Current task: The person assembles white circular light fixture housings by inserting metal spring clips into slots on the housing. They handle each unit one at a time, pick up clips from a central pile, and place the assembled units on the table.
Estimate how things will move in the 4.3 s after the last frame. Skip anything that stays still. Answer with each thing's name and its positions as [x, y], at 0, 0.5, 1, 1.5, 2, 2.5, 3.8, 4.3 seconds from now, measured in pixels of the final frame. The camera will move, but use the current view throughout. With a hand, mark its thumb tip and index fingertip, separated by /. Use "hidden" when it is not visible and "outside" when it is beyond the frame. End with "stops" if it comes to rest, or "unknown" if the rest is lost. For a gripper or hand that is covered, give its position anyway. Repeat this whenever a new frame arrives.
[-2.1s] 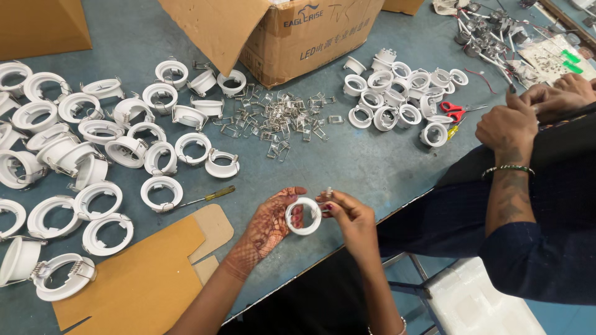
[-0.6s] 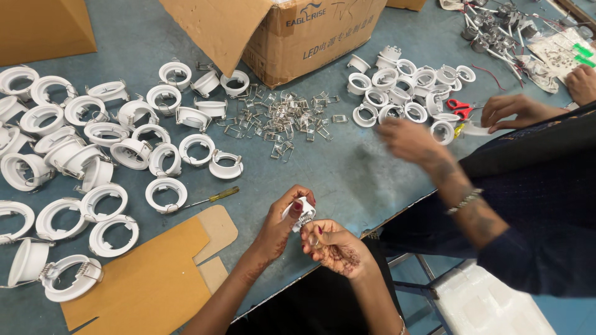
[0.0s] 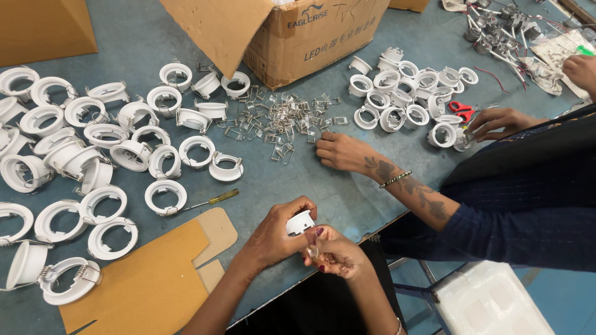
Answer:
white ring housing: [300, 223] [298, 217] [297, 219] [305, 235] [303, 235] [301, 221] [305, 231] [298, 222]
metal spring clip: [313, 246] [312, 238] [309, 219] [314, 216] [316, 216] [315, 215] [317, 226] [310, 221]
left hand: [316, 233]/[310, 218] [318, 218]/[306, 209] [304, 203]/[301, 189] [314, 206]/[323, 210] [311, 210]/[310, 209] [311, 208]/[313, 208] [314, 226]/[310, 220] [303, 213]/[297, 194]
right hand: [315, 241]/[306, 243] [312, 228]/[308, 230] [312, 215]/[312, 214] [319, 215]/[317, 209] [320, 217]/[311, 219] [320, 216]/[320, 222] [323, 220]/[324, 218] [319, 228]/[312, 210]

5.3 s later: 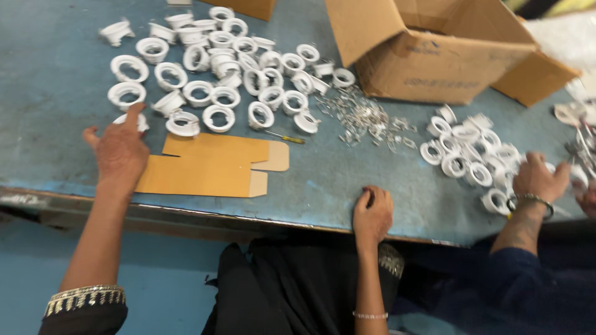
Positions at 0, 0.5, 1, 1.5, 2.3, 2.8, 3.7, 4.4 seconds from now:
white ring housing: [130, 122] [123, 120] hidden hidden hidden [160, 118] stops
white ring housing: [431, 152] [431, 152] [431, 152] [431, 152] [431, 152] [431, 152] [426, 152] [330, 166]
left hand: [135, 138]/[141, 111] [136, 129]/[131, 133] [336, 173]/[340, 166] [349, 182]/[355, 179] [350, 182]/[355, 181] [352, 180]/[355, 181] [346, 172]/[349, 173] [330, 148]/[344, 153]
right hand: [366, 193]/[366, 190] [369, 196]/[369, 192] [368, 196]/[369, 193] [371, 196]/[371, 192] [373, 194]/[373, 190] [375, 195]/[375, 191] [419, 154]/[422, 151] [403, 143]/[406, 137]

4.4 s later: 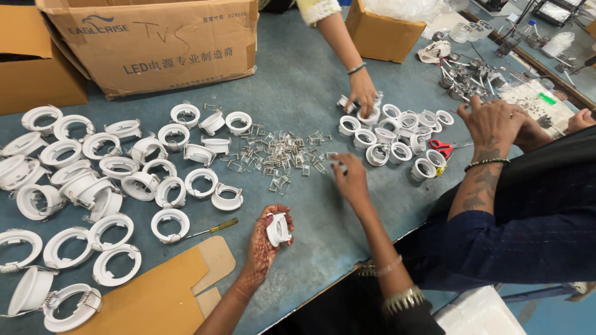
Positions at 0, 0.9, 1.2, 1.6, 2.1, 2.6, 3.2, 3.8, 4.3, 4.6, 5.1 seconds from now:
white ring housing: [277, 229] [299, 256] [297, 261] [293, 262] [288, 262] [282, 255] [278, 241] [286, 235] [289, 240] [289, 240] [293, 245]
metal spring clip: [332, 155] [316, 255] [316, 258] [312, 252] [304, 254] [311, 237] [288, 254] [304, 248] [309, 253] [306, 256] [311, 284]
left hand: [269, 217]/[285, 209] [315, 250]/[313, 254] [313, 255]/[313, 260] [302, 246]/[306, 253] [298, 251]/[299, 258] [277, 238]/[289, 236] [270, 223]/[289, 217] [277, 218]/[300, 225] [285, 222]/[305, 231] [291, 228]/[306, 234] [311, 251]/[307, 242]
right hand: [332, 165]/[331, 158] [326, 255]/[324, 250] [321, 259]/[322, 252] [315, 248]/[319, 244] [303, 258]/[307, 245] [318, 240]/[317, 231] [299, 256]/[288, 246] [308, 254]/[300, 255] [316, 254]/[307, 257] [314, 257]/[305, 261] [312, 276]/[305, 278]

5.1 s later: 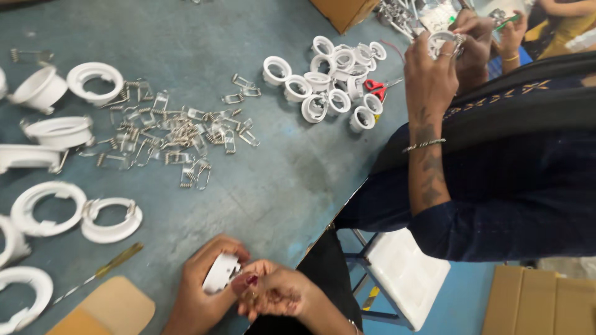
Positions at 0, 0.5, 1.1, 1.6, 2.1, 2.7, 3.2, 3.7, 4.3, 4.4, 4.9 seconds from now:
white ring housing: [222, 274] [229, 284] [226, 279] [214, 273] [224, 271] [223, 282] [221, 275] [221, 270] [230, 299] [232, 299] [228, 313]
left hand: [248, 275]/[240, 261] [253, 277]/[246, 267] [246, 269]/[237, 264] [244, 264]/[231, 247] [251, 266]/[240, 244] [250, 285]/[242, 267] [245, 268]/[230, 237] [244, 263]/[224, 236] [241, 265]/[253, 268] [241, 268]/[256, 272] [238, 282]/[252, 298]
right hand: [252, 287]/[243, 289] [251, 294]/[248, 296] [253, 290]/[247, 288] [244, 279]/[232, 274] [253, 280]/[241, 280] [246, 275]/[240, 279] [240, 270]/[236, 278] [245, 273]/[241, 274] [248, 274]/[240, 267] [251, 275]/[240, 269] [247, 287]/[230, 283]

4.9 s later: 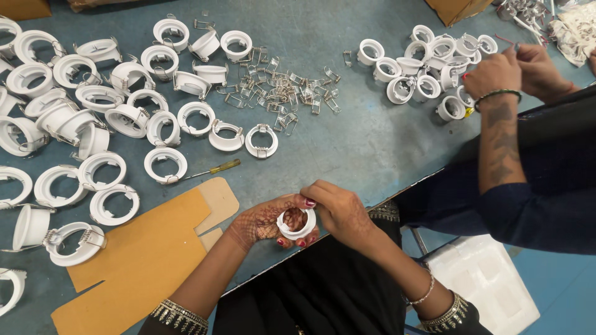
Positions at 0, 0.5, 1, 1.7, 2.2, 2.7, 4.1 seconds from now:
white ring housing: [296, 221] [301, 205] [299, 197] [302, 205] stops
left hand: [308, 199]/[316, 219] [306, 182]/[317, 196] [315, 187]/[315, 188] [319, 195]/[315, 199] stops
right hand: [315, 201]/[303, 193] [315, 202]/[316, 200] [316, 195]/[320, 204] [319, 201]/[322, 207] [318, 202]/[320, 208] [317, 204]/[318, 209] [317, 203]/[317, 201]

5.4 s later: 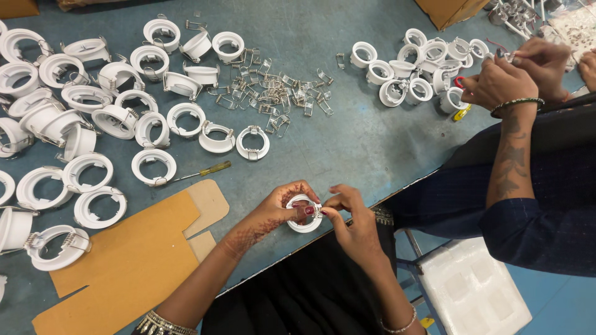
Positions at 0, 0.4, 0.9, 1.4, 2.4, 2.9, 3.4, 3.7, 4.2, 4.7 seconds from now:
white ring housing: [303, 213] [303, 215] [304, 214] [301, 208] [313, 205] [304, 197] [291, 191] [289, 188] [292, 194] [290, 193]
metal spring clip: [317, 211] [318, 214] [319, 213] [315, 208] [323, 205] [311, 197] [300, 190] [300, 185] [300, 192] [297, 192]
left hand: [307, 213]/[314, 202] [313, 216]/[312, 206] [314, 213]/[310, 205] [311, 207]/[308, 191] [311, 204]/[312, 191] [301, 193]/[303, 180] [294, 189]/[293, 175] [290, 184]/[291, 172] [294, 192]/[286, 182] [289, 188]/[280, 181]
right hand: [325, 207]/[333, 201] [325, 206]/[333, 198] [322, 205]/[324, 204] [319, 216]/[315, 202] [329, 215]/[328, 196] [319, 206]/[315, 191] [304, 198]/[301, 187] [305, 193]/[300, 179] [304, 202]/[300, 188] [301, 201]/[301, 192]

